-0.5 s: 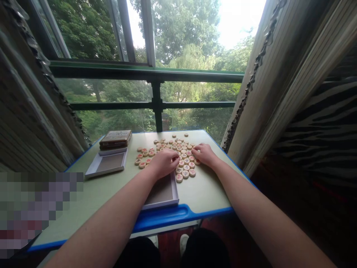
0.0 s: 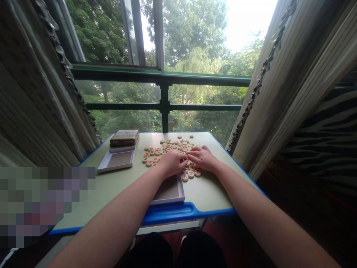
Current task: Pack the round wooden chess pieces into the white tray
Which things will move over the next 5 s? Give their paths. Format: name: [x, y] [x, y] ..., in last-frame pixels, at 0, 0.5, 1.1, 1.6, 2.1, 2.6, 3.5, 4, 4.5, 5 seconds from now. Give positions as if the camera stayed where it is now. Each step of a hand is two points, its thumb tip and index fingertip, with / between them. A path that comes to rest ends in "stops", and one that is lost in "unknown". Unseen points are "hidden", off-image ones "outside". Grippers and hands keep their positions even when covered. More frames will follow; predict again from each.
right hand: [188, 155]/[185, 155] [187, 154]/[185, 154] [187, 155]/[185, 153] [190, 150]/[189, 155] [189, 151]/[188, 157] [189, 152]/[187, 153] [189, 150]/[189, 160] [194, 146]/[191, 148] [195, 148]/[193, 150] [199, 150]/[194, 151]

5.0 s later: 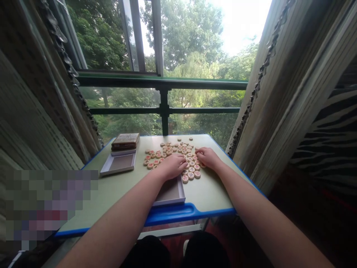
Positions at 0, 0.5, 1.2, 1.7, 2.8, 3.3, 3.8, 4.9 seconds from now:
left hand: [188, 163]/[188, 166] [188, 164]/[187, 164] [188, 164]/[187, 164] [188, 164]/[187, 165] [183, 158]/[183, 148] [178, 155]/[176, 156] [176, 155]/[174, 157] [180, 155]/[176, 154]

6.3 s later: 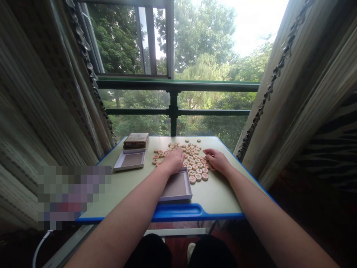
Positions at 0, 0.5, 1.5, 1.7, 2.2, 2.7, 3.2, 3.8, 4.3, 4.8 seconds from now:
left hand: [185, 154]/[183, 149] [190, 158]/[187, 155] [189, 160]/[189, 155] [190, 161]/[192, 155] [192, 159]/[193, 157] [193, 160]/[194, 159] [193, 160]/[194, 161] [182, 156]/[184, 156] [182, 156]/[184, 156] [188, 158]/[193, 156]
right hand: [208, 155]/[203, 151] [206, 151]/[203, 151] [204, 153]/[201, 156] [202, 153]/[199, 155] [203, 149]/[201, 153] [195, 147]/[194, 149] [194, 149]/[194, 153] [196, 147]/[194, 152] stops

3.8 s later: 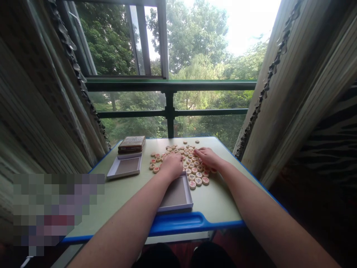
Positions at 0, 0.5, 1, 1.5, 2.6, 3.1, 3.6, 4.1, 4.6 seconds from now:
left hand: [180, 160]/[183, 160] [180, 160]/[182, 160] [186, 162]/[192, 159] [178, 158]/[187, 155] [196, 155]/[197, 157] [194, 150]/[194, 153] [193, 149]/[194, 152] [194, 150]/[193, 153] [193, 152]/[195, 152]
right hand: [194, 149]/[193, 155] [195, 147]/[193, 156] [195, 148]/[193, 153] [196, 148]/[194, 154] [201, 151]/[199, 151] [201, 151]/[194, 148] [202, 150]/[196, 147] [199, 149]/[197, 151] [199, 149]/[196, 152]

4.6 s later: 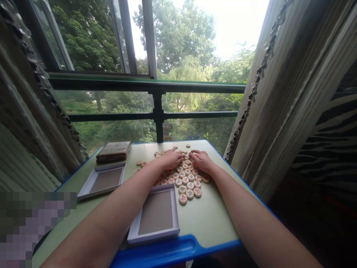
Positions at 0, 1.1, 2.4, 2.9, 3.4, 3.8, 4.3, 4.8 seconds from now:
right hand: [191, 154]/[187, 157] [189, 155]/[187, 156] [189, 155]/[187, 156] [189, 155]/[187, 156] [190, 156]/[187, 156] [190, 156]/[187, 155] [190, 151]/[189, 149] unknown

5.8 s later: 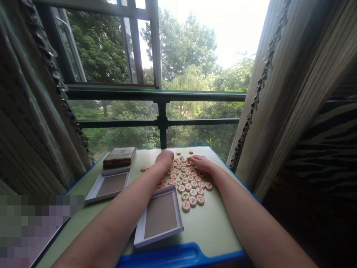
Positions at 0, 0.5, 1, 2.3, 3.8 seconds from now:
left hand: [171, 159]/[173, 160] [169, 160]/[173, 160] [170, 161]/[175, 159] [189, 162]/[190, 160] [190, 160]/[187, 163]

